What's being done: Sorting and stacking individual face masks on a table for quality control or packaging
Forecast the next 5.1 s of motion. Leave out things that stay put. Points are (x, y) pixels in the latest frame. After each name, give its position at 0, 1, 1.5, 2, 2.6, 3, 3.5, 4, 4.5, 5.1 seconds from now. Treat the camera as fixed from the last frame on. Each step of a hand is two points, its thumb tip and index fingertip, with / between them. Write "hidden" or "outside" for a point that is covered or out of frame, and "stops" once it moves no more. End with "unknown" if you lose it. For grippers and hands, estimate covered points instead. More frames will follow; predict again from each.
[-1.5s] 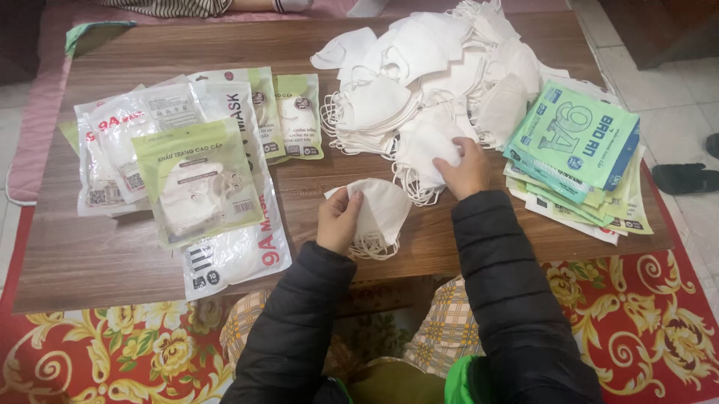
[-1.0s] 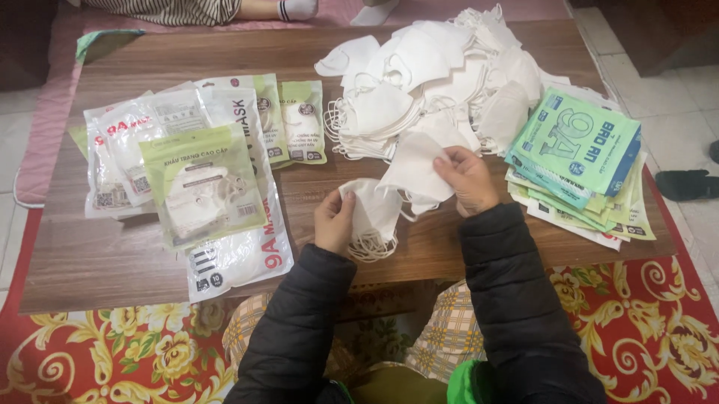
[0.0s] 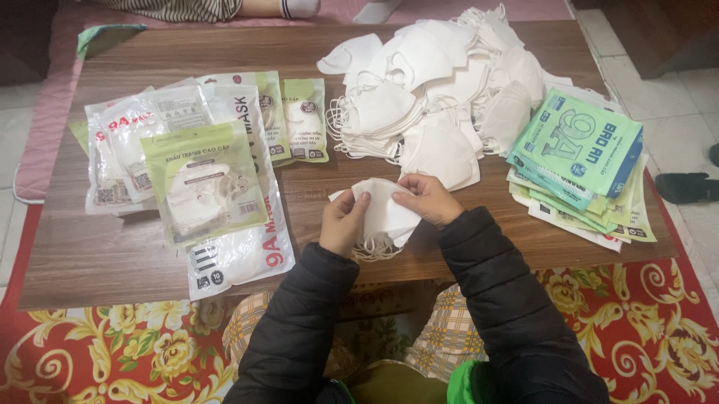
white face mask: (438, 151) (438, 151) (436, 158) (402, 201) (386, 214) (383, 214) hidden hidden hidden hidden
white face mask: hidden hidden hidden (434, 151) (434, 151) (433, 153) (414, 195) (390, 212) (382, 207) hidden
white face mask: hidden hidden hidden hidden hidden hidden (436, 143) (436, 143) (429, 156) (411, 197)
left hand: (368, 194)/(367, 187) (358, 195)/(357, 187) (358, 201)/(339, 170) (359, 193)/(362, 188) (364, 198)/(364, 198) (357, 199)/(360, 199) (351, 194)/(353, 190) (363, 197)/(364, 193) (352, 193)/(356, 189) (352, 194)/(354, 190)
right hand: (393, 196)/(395, 190) (451, 162)/(461, 150) (449, 164)/(461, 151) (416, 185)/(417, 178) (437, 167)/(455, 145) (440, 166)/(454, 146) (422, 175)/(426, 167) (393, 192)/(394, 186) (430, 172)/(451, 145) (415, 175)/(417, 168)

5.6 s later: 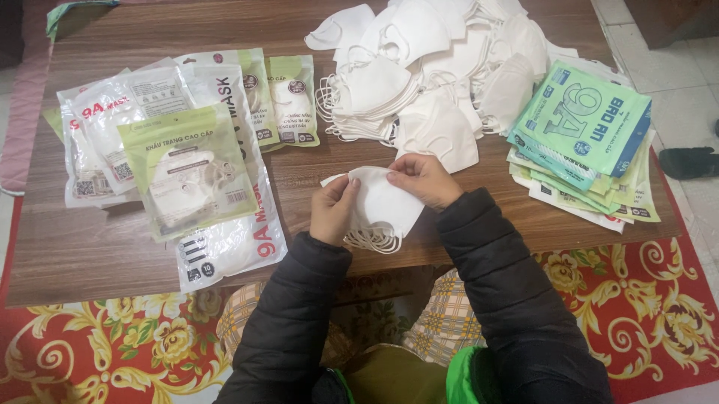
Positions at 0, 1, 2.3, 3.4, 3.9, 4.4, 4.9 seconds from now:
white face mask: (434, 132) (434, 142) (382, 196) hidden hidden hidden hidden
white face mask: hidden hidden (431, 134) (384, 192) stops
right hand: (388, 176)/(389, 170) (461, 124)/(465, 121) (439, 144)/(468, 112) (391, 185)/(393, 178) (390, 179)/(392, 174) (435, 153)/(456, 125) (444, 137)/(450, 131)

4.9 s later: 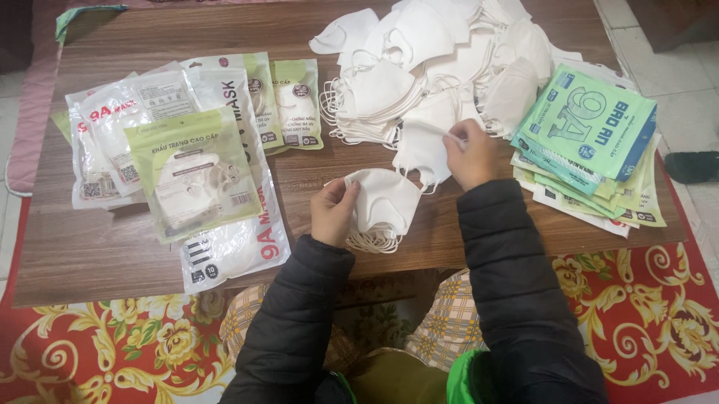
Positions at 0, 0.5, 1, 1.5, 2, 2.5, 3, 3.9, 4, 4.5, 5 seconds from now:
stack of white face masks: (382, 206) (379, 214) (383, 209) (383, 208) (376, 215) (381, 211) (380, 209) (380, 215) (379, 215) (375, 221) (370, 215)
white face mask: (427, 146) (392, 198) (387, 200) (386, 199) hidden hidden hidden hidden hidden hidden hidden
white face mask: hidden (426, 137) (426, 137) (423, 148) (402, 190) (389, 199) (384, 202) (387, 210) (386, 210) (382, 217) (414, 212)
right hand: (446, 140)/(452, 134) (407, 176)/(411, 169) (412, 160)/(417, 153) (436, 143)/(443, 136) (412, 165)/(413, 159) (397, 179)/(398, 172) (386, 178)/(384, 174) (382, 190)/(381, 178) (380, 194)/(380, 177) (378, 200)/(366, 183) (402, 190)/(400, 177)

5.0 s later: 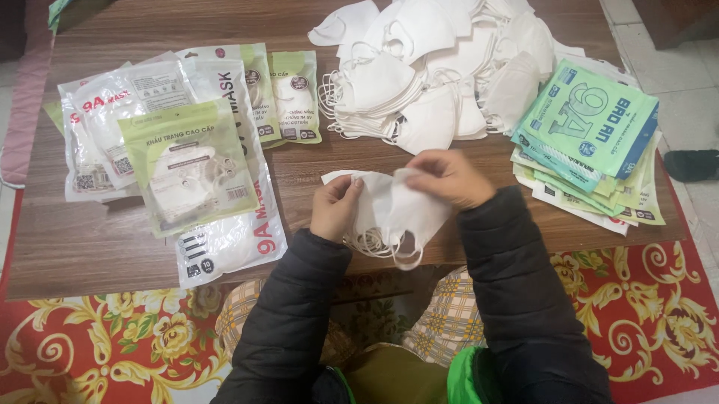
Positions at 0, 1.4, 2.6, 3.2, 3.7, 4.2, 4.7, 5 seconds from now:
stack of white face masks: (371, 211) (377, 200) (373, 170) (357, 177) (355, 181) (354, 184) (347, 186) (344, 187)
white face mask: (427, 121) (426, 120) (439, 109) (368, 172) (363, 176) (356, 178) (346, 179) (341, 179)
white face mask: hidden hidden hidden (432, 124) (432, 124) (436, 128) (431, 128) (421, 138)
left hand: (362, 183)/(364, 179) (358, 177)/(342, 169) (356, 163)/(361, 155) (349, 148)/(343, 154) (342, 160)/(336, 166) (336, 161)/(333, 149) (324, 154)/(327, 148) (322, 155)/(326, 150)
right hand: (404, 186)/(401, 173) (432, 129)/(456, 105) (459, 98)/(463, 92) (369, 154)/(370, 147) (450, 132)/(459, 116) (449, 138)/(458, 123) (449, 131)/(455, 133) (435, 122)/(437, 113)

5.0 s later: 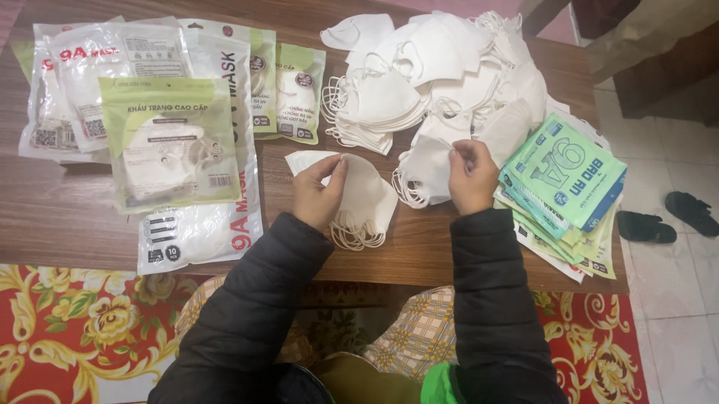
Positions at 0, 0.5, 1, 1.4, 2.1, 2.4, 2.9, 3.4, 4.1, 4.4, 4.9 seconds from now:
white face mask: (434, 164) (380, 193) (367, 190) (365, 188) (364, 189) hidden hidden hidden hidden hidden hidden
white face mask: hidden (431, 146) (431, 146) (430, 153) (426, 160) (391, 194) (375, 200) (368, 189) (363, 187) hidden hidden
white face mask: hidden hidden hidden hidden hidden (430, 142) (430, 142) (429, 152) (423, 158) (408, 199) (377, 201)
left hand: (345, 163)/(347, 157) (352, 167)/(357, 161) (353, 165)/(357, 159) (347, 166)/(351, 161) (347, 167)/(350, 162) (347, 165)/(351, 160) (357, 172)/(359, 165) (354, 170)/(359, 163) (348, 166)/(352, 161) (344, 165)/(347, 159) (357, 172)/(360, 165)
right hand: (451, 152)/(456, 144) (396, 173)/(398, 164) (427, 158)/(427, 151) (434, 172)/(454, 150) (449, 147)/(456, 143) (405, 170)/(410, 161) (387, 178)/(392, 170) (428, 170)/(447, 149) (442, 146)/(449, 141) (412, 174)/(413, 168) (390, 179)/(393, 173)

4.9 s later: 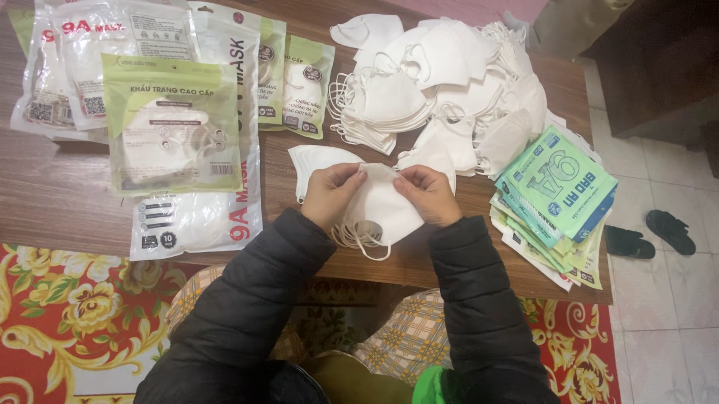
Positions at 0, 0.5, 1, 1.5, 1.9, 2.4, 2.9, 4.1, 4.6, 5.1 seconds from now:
white face mask: (384, 205) (374, 194) (373, 194) hidden hidden hidden hidden hidden hidden hidden
white face mask: (436, 153) (436, 153) (431, 160) (420, 183) (383, 202) (374, 194) (371, 195) hidden hidden hidden
white face mask: hidden hidden hidden hidden (432, 155) (432, 155) (427, 165) (406, 195) (383, 203) (376, 197)
left hand: (364, 175)/(366, 167) (363, 173)/(364, 165) (363, 172)/(365, 164) (358, 170)/(360, 162) (364, 175)/(364, 166) (362, 173)/(364, 165) (364, 175)/(364, 167) (357, 172)/(359, 163) (366, 177)/(365, 166) (359, 184)/(361, 148)
right hand: (394, 183)/(397, 178) (435, 168)/(444, 156) (431, 176)/(448, 165) (438, 158)/(445, 154) (390, 181)/(394, 175) (421, 163)/(425, 156) (431, 177)/(449, 164) (415, 174)/(420, 164) (391, 181)/(395, 175) (426, 177)/(448, 158)

